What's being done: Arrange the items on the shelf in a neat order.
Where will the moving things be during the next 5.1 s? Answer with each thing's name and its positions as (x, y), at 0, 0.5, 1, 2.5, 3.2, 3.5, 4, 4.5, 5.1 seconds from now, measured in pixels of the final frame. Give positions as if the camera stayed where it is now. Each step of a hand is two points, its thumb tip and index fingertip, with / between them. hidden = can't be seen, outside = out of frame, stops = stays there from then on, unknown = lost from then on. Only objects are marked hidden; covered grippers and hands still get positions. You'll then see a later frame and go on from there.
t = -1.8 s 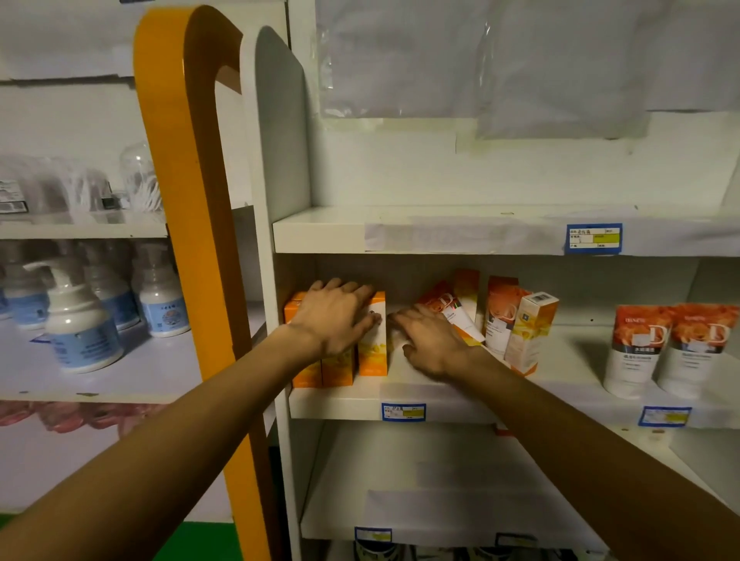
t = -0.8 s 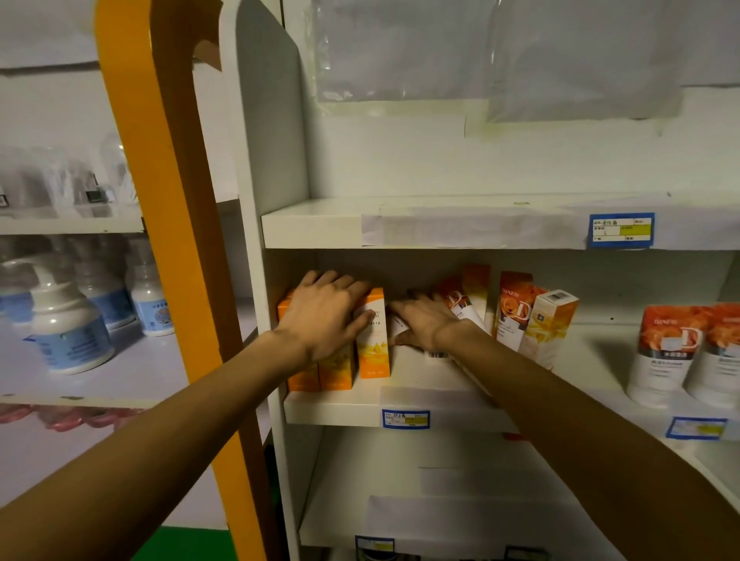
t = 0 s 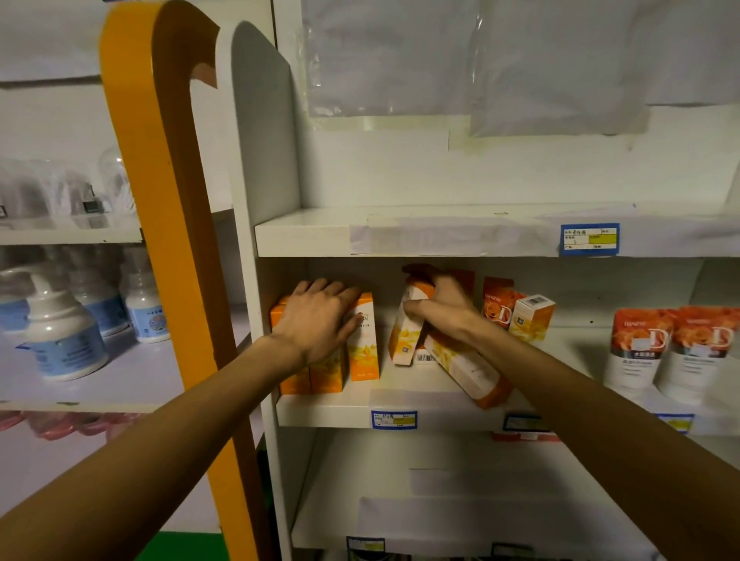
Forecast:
orange and white carton: (409, 323) (398, 337) (373, 347) (356, 367) stops
orange and white carton: (468, 369) (468, 369) hidden (468, 372) (410, 343) (409, 345) (415, 331) (402, 345) (387, 338)
left hand: (362, 313)/(359, 285) (356, 307)/(356, 288) (340, 299)/(337, 294) (387, 317)/(373, 274) (377, 338)/(371, 288) (374, 342)/(369, 286) stops
right hand: (405, 308)/(404, 271) (399, 334)/(402, 290) (380, 336)/(385, 304) (438, 357)/(450, 336) (393, 341)/(418, 309) (394, 351)/(416, 317) (426, 344)/(442, 307) (402, 331)/(419, 285) (383, 344)/(393, 310)

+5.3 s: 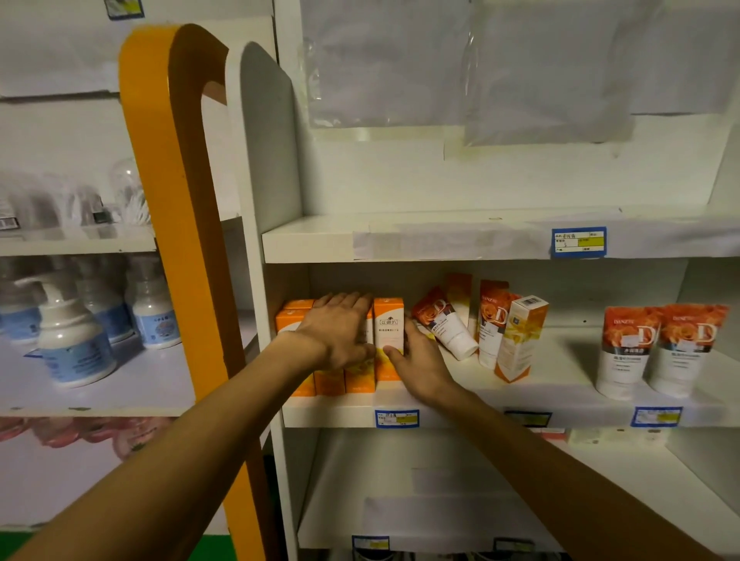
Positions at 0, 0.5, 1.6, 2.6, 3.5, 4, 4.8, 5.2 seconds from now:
orange and white carton: (388, 339) (391, 302) stops
orange and white carton: hidden (422, 348) (434, 359) (431, 349) (389, 351) (397, 345) stops
red and white tube: (445, 325) (445, 325) (445, 325) (445, 325) (445, 325) (430, 335) (471, 340) (559, 361)
left hand: (380, 346)/(373, 288) (384, 350)/(381, 290) (383, 350)/(380, 290) (385, 350)/(379, 292) (386, 332)/(381, 290) (387, 335)/(380, 290) (405, 300)/(384, 284) (476, 336)/(468, 308)
right hand: (386, 345)/(393, 313) (416, 360)/(418, 330) (430, 356)/(448, 353) (429, 369)/(436, 343) (386, 379)/(392, 344) (439, 352)/(447, 324) (445, 355)/(458, 331) (480, 370)/(492, 340)

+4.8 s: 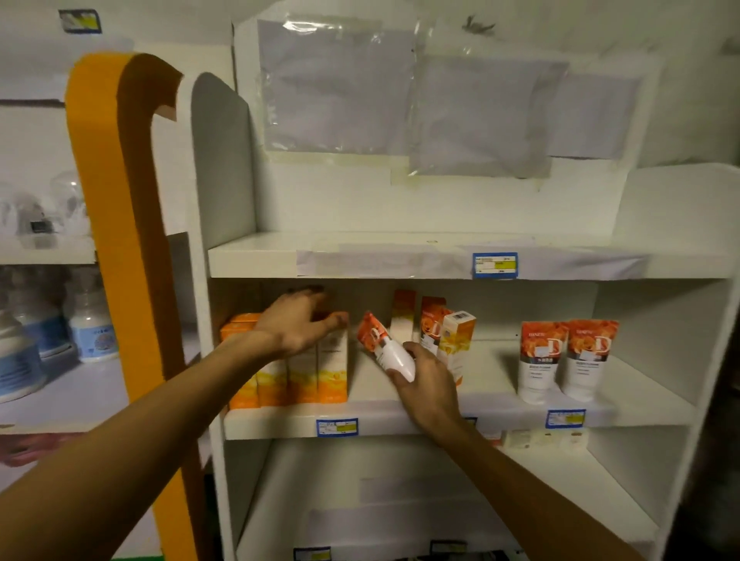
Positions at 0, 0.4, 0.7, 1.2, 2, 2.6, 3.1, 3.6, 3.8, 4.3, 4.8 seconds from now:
orange and white carton: (456, 344) (456, 344) (456, 344) (460, 350) (499, 341) (490, 349) (411, 368) (393, 346) (385, 346) (366, 352) (365, 348)
red and white tube: (387, 348) (423, 356) (436, 365) (418, 358) (467, 360) (459, 357) stops
left hand: (349, 314)/(333, 299) (411, 347)/(406, 321) (440, 369)/(410, 340) (430, 361)/(403, 334) (478, 363)/(450, 340) (419, 328)/(421, 336) (374, 348)/(375, 350) (357, 365)/(358, 357) (334, 344)/(337, 334) (325, 331)/(313, 302) (341, 309)/(329, 308)
right hand: (388, 366)/(401, 343) (417, 379)/(429, 351) (434, 390)/(445, 364) (457, 368)/(488, 348) (483, 358)/(505, 343) (478, 371)/(499, 346) (423, 384)/(450, 341) (401, 338)/(419, 324) (388, 336)/(400, 319) (365, 348)/(372, 329) (355, 359)/(354, 338)

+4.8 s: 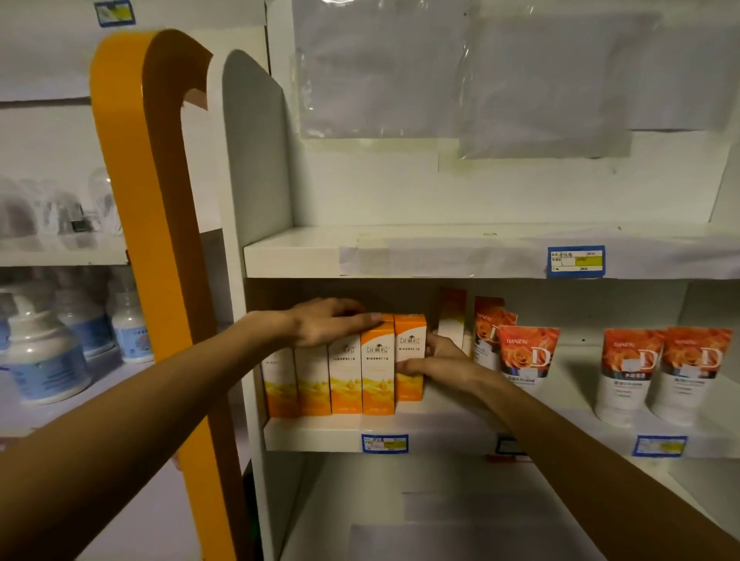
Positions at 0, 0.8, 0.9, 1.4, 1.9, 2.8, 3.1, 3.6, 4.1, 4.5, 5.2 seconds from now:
orange and white carton: (452, 317) (447, 336) (449, 336) (450, 336) (439, 347) (452, 350) (449, 365) (443, 368) (427, 373) (417, 365) (415, 370)
left hand: (384, 314)/(367, 311) (404, 301)/(389, 303) (419, 310)/(400, 302) (436, 324)/(412, 332) (433, 319)/(413, 321) (417, 310)/(404, 320) (417, 313)/(400, 324) (409, 308)/(399, 313) (409, 316)/(404, 315) (400, 306)/(402, 318) (412, 315)/(404, 307)
right hand: (398, 368)/(395, 345) (444, 308)/(440, 305) (455, 315)/(459, 315) (458, 321)/(470, 329) (451, 326)/(467, 326) (457, 332)/(450, 310) (453, 340)/(444, 314) (445, 348)/(435, 318) (429, 344)/(424, 319) (423, 340)/(420, 317) (433, 354)/(441, 330)

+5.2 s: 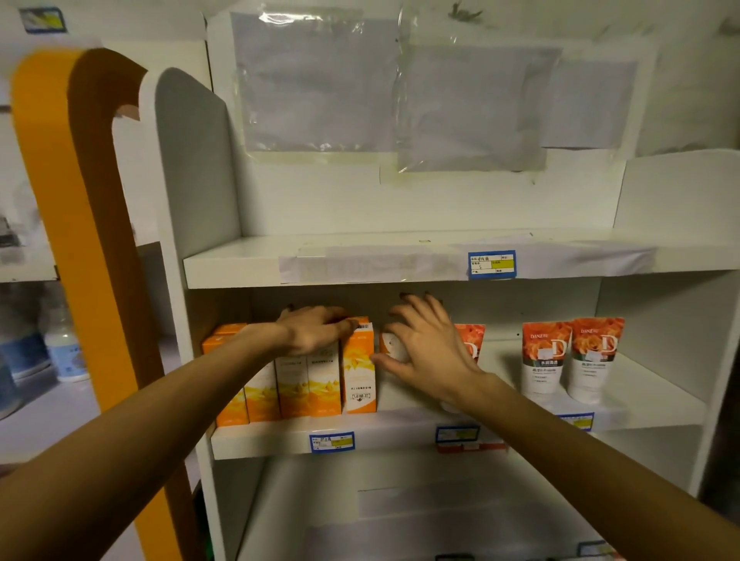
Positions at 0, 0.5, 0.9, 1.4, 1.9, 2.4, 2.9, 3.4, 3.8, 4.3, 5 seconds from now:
orange and white carton: (358, 369) (358, 369) (363, 371) (384, 345) (379, 325) (366, 361) (366, 371) (357, 371) stops
red and white tube: (467, 349) (467, 349) (467, 349) (467, 349) (467, 349) (467, 349) (467, 349) (467, 349) (467, 349) (467, 349) (488, 360)
left hand: (355, 317)/(350, 310) (341, 321)/(340, 312) (343, 320)/(330, 298) (346, 364)/(331, 322) (345, 330)/(331, 297) (363, 338)/(360, 305) (362, 349)/(360, 305) (356, 349)/(355, 308) (419, 370)/(420, 324) (435, 394)/(411, 348) (453, 376)/(428, 355)
right hand: (373, 352)/(383, 330) (357, 350)/(361, 314) (363, 363)/(364, 321) (398, 347)/(404, 319) (406, 350)/(417, 323) (378, 395)/(390, 379) (367, 400)/(378, 389) (352, 405)/(362, 382) (467, 389)/(468, 390) (454, 391)/(480, 357) (465, 391)/(478, 374)

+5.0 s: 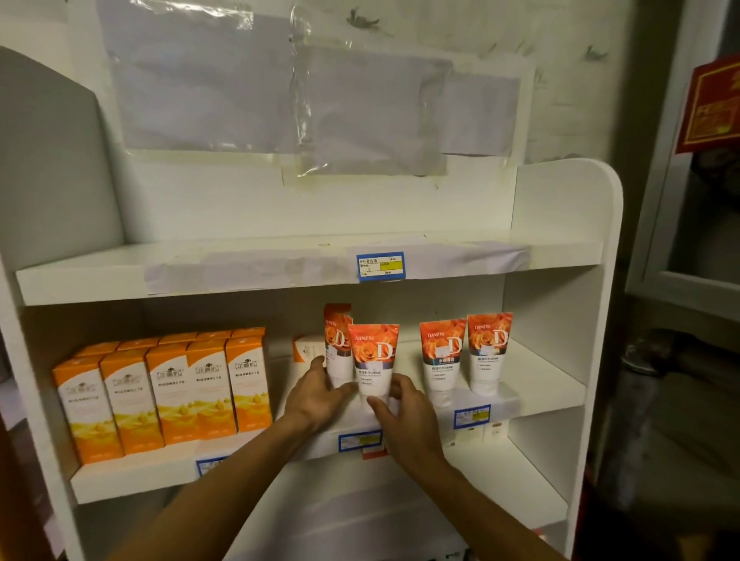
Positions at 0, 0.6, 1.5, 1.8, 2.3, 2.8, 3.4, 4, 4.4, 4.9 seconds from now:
red and white tube: (373, 362) (385, 361) (409, 375) (409, 375) (409, 375) (409, 375) (409, 375) (409, 375) (404, 351) (416, 354)
red and white tube: (340, 350) (341, 349) (349, 369) (370, 371) (350, 367) (384, 367) (393, 365) (378, 364) (356, 364) (350, 360)
red and white tube: (442, 361) (442, 361) (442, 361) (442, 361) (442, 361) (442, 361) (441, 358) (475, 349) stops
red and white tube: (488, 353) (488, 353) (488, 353) (490, 355) (486, 352) (494, 348) (510, 345) stops
left hand: (359, 380)/(337, 360) (353, 374)/(332, 361) (360, 393)/(324, 378) (371, 379)/(341, 377) (361, 379)/(344, 376) (388, 378)/(373, 373) (394, 379)/(381, 369) (380, 382)/(369, 371) (364, 384)/(357, 369) (361, 378)/(351, 369)
right hand: (370, 394)/(385, 375) (382, 389)/(393, 372) (477, 395)/(487, 389) (468, 393)/(496, 380) (464, 374)/(496, 360) (479, 371)/(504, 356) (419, 384)/(460, 354) (449, 373)/(474, 346) (377, 376)/(417, 348) (398, 380)/(422, 356)

